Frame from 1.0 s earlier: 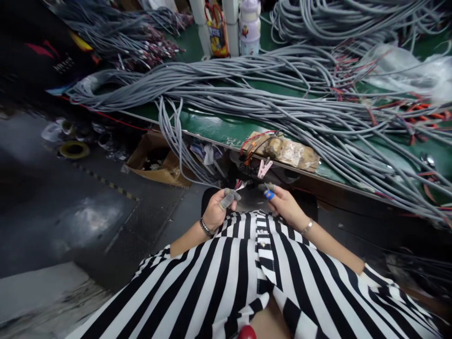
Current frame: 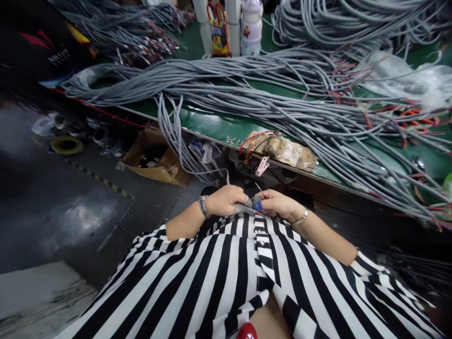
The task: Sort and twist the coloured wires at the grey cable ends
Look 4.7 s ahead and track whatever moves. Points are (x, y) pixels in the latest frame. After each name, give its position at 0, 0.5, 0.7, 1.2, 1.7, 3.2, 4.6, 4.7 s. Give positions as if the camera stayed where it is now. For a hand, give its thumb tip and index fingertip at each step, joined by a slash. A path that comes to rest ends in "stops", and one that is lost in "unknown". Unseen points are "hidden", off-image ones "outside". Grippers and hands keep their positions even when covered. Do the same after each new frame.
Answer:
grey cable with coloured wire ends: (242, 204) (237, 178) (239, 175) (243, 176) (243, 178) (242, 193) hidden hidden
left hand: (248, 212)/(244, 213) (246, 182)/(250, 179) (248, 178)/(252, 175) (252, 179)/(255, 177) (253, 182)/(255, 181) (248, 195)/(251, 191) (234, 104)/(229, 101) (231, 105)/(225, 102)
right hand: (255, 208)/(259, 208) (264, 165)/(263, 175) (270, 160)/(266, 172) (269, 155)/(265, 170) (277, 157)/(265, 171) (276, 158)/(265, 173) (260, 186)/(260, 190) (259, 186)/(259, 191)

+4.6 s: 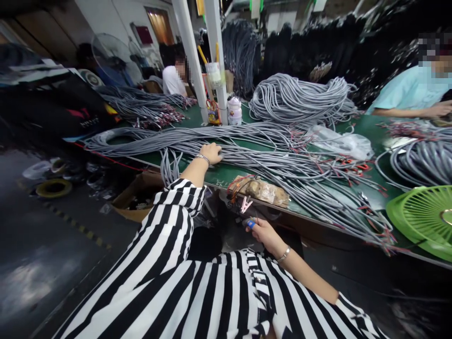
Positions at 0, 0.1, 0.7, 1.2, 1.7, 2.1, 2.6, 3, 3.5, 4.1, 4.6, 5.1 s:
grey cable with coloured wire ends: hidden (217, 154) (219, 236) (222, 229) (228, 232) (230, 230) (229, 236) (229, 231) (226, 227) (224, 227) (226, 228) (225, 231)
left hand: (223, 156)/(220, 154) (221, 157)/(216, 155) (219, 245)/(213, 240) (224, 235)/(227, 227) (236, 233)/(235, 241) (239, 235)/(236, 237) (235, 237)/(233, 244) (232, 234)/(235, 237) (229, 229)/(232, 231) (228, 226)/(230, 231) (234, 230)/(230, 227) (230, 235)/(230, 232)
right hand: (246, 222)/(247, 226) (245, 222)/(246, 227) (240, 233)/(236, 225) (231, 234)/(233, 237) (234, 233)/(239, 229) (240, 227)/(242, 221) (243, 232)/(244, 237) (242, 229)/(241, 227) (243, 228)/(244, 230) (253, 230)/(253, 234) (238, 235)/(242, 243) (257, 225)/(253, 222)

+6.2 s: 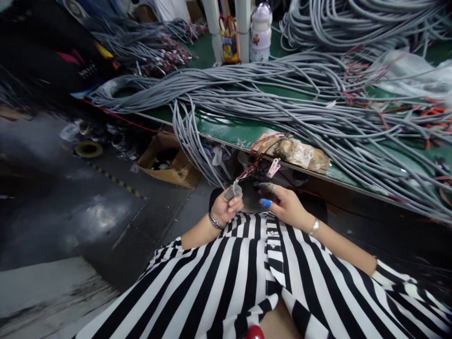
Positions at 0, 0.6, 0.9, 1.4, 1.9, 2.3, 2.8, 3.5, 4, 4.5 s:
grey cable with coloured wire ends: (232, 188) (234, 198) (241, 217) (244, 200) (245, 200) (241, 197) (242, 197) (233, 186) (223, 186) (226, 186)
left hand: (237, 186)/(236, 197) (238, 196)/(238, 206) (246, 218)/(248, 223) (250, 202)/(251, 203) (251, 204)/(248, 200) (246, 197)/(245, 196) (245, 197)/(244, 195) (238, 186)/(239, 186) (226, 181)/(228, 191) (229, 183)/(225, 196)
right hand: (261, 201)/(258, 190) (246, 193)/(243, 197) (251, 184)/(257, 192) (263, 198)/(266, 201) (264, 191)/(267, 198) (266, 188)/(268, 190) (258, 197)/(258, 201) (274, 189)/(274, 198) (265, 199)/(270, 208) (256, 197)/(251, 188)

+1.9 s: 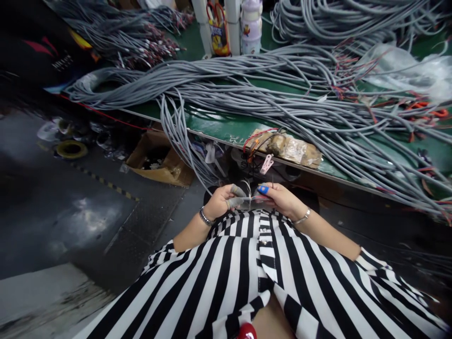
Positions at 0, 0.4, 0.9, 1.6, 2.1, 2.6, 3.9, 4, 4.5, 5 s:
grey cable with coloured wire ends: (239, 198) (235, 195) (236, 194) (226, 183) (216, 184) (219, 184) (225, 187) stops
left hand: (245, 201)/(242, 197) (240, 195)/(239, 193) (238, 195)/(238, 192) (231, 184)/(232, 183) (219, 179)/(221, 189) (222, 181)/(219, 195) (226, 180)/(224, 196) (227, 180)/(225, 196) (227, 181)/(225, 196) (231, 183)/(232, 189)
right hand: (258, 188)/(261, 194) (259, 184)/(262, 186) (252, 194)/(252, 198) (268, 185)/(268, 194) (259, 196)/(264, 204) (250, 194)/(245, 185) (240, 186)/(248, 195) (240, 186)/(248, 195) (240, 186)/(249, 195) (242, 191)/(249, 198)

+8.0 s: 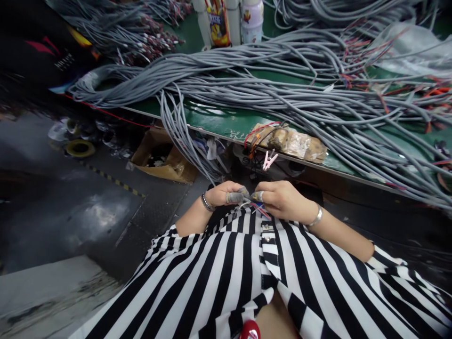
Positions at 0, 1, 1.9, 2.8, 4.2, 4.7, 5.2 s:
grey cable with coloured wire ends: (239, 197) (247, 169) (252, 174) (243, 184) (237, 190) (235, 177) (246, 167)
left hand: (245, 199)/(244, 206) (254, 169)/(256, 171) (261, 174)/(258, 180) (248, 185)/(250, 187) (238, 189)/(243, 194) (244, 183)/(242, 176) (252, 169)/(255, 166)
right hand: (259, 202)/(259, 207) (283, 152)/(272, 172) (279, 144)/(266, 160) (274, 153)/(268, 165) (272, 165)/(265, 174) (273, 166)/(270, 172) (276, 148)/(269, 163)

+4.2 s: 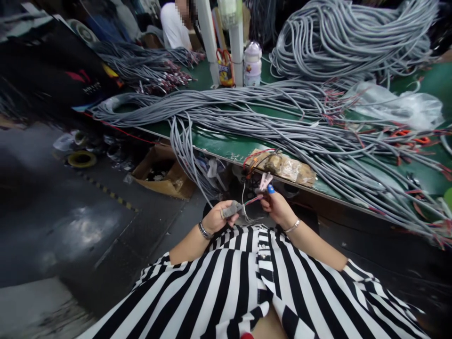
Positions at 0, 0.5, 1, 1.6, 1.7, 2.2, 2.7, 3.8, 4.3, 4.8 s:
grey cable with coloured wire ends: (234, 208) (233, 195) (244, 187) (249, 190) (249, 191) (231, 206) (232, 195) (232, 194) (239, 199) (248, 198)
left hand: (236, 207)/(240, 212) (241, 201)/(240, 195) (249, 189)/(252, 186) (255, 193)/(256, 193) (254, 195)/(256, 192) (235, 209)/(235, 204) (238, 198)/(236, 195) (236, 191)/(236, 193) (246, 202)/(249, 201) (253, 201)/(256, 197)
right hand: (268, 186)/(261, 194) (268, 187)/(266, 193) (271, 171)/(265, 184) (272, 171)/(263, 183) (276, 171)/(267, 184) (277, 175)/(268, 187) (276, 177)/(266, 187) (277, 179)/(267, 188) (271, 179)/(262, 187) (270, 170)/(260, 181)

